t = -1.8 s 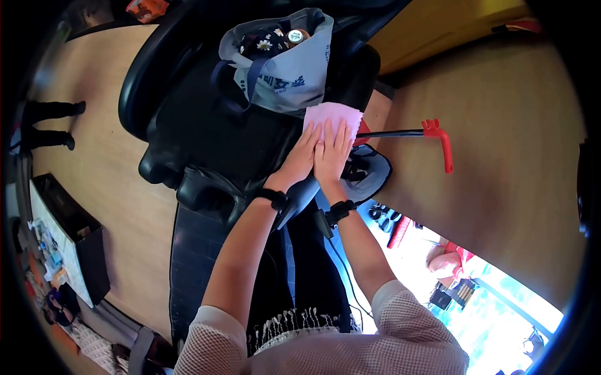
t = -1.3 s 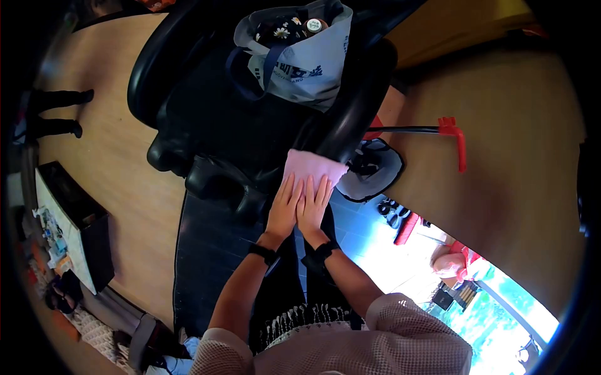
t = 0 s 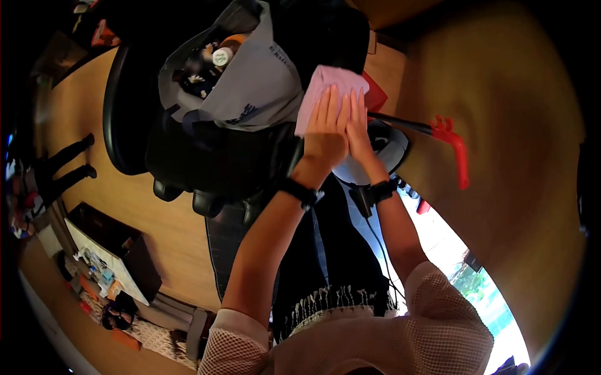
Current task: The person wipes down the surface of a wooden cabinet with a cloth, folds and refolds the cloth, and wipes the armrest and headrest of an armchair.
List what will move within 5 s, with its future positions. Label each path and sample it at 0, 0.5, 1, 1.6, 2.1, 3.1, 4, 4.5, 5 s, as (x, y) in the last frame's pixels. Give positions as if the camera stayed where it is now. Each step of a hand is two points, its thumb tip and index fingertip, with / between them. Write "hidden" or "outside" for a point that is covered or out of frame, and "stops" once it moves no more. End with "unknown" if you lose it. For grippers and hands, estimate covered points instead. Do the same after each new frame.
pink cleaning cloth: (332, 97) (350, 51) (325, 139) (289, 233) (285, 242) (136, 314) (86, 190) (101, 151) (101, 93)
left hand: (346, 125)/(345, 95) (360, 70)/(363, 47) (322, 174)/(329, 149) (281, 245)/(277, 233) (267, 243)/(267, 238) (136, 315)/(132, 311) (77, 183)/(76, 175) (96, 170)/(95, 153) (92, 110)/(98, 87)
right hand: (345, 117)/(349, 92) (359, 62)/(368, 47) (323, 166)/(329, 145) (305, 237)/(312, 218) (304, 233)/(307, 229) (138, 314)/(137, 309) (91, 184)/(91, 174) (107, 146)/(107, 138) (105, 87)/(111, 73)

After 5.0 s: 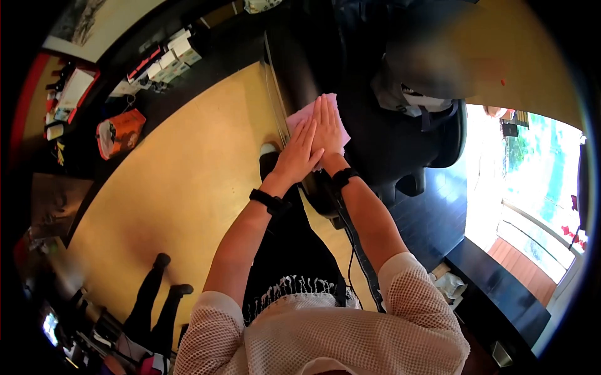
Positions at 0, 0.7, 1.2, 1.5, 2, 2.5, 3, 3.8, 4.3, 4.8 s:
pink cleaning cloth: (319, 127) (280, 41) (298, 66) (318, 120) hidden hidden hidden hidden hidden hidden
left hand: (321, 149)/(312, 120) (288, 37)/(280, 26) (300, 86)/(288, 67) (314, 108)/(315, 95) unknown
right hand: (308, 122)/(319, 100) (276, 37)/(283, 18) (288, 69)/(294, 49) (318, 117)/(330, 107) unknown

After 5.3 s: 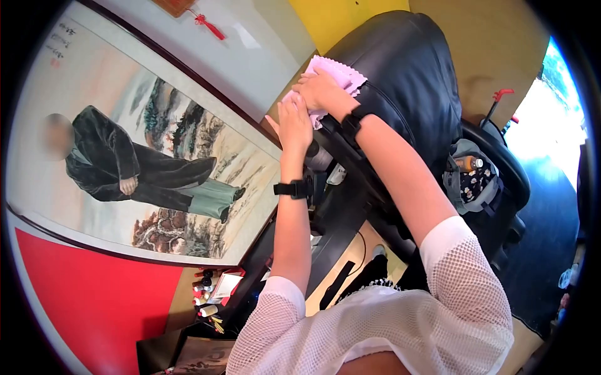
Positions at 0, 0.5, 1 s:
pink cleaning cloth: (324, 89) (367, 119) (380, 86)
left hand: (301, 100)/(292, 95) (380, 152)/(353, 122) (385, 106)/(364, 76)
right hand: (300, 99)/(298, 91) (358, 126)/(355, 102) (365, 85)/(367, 66)

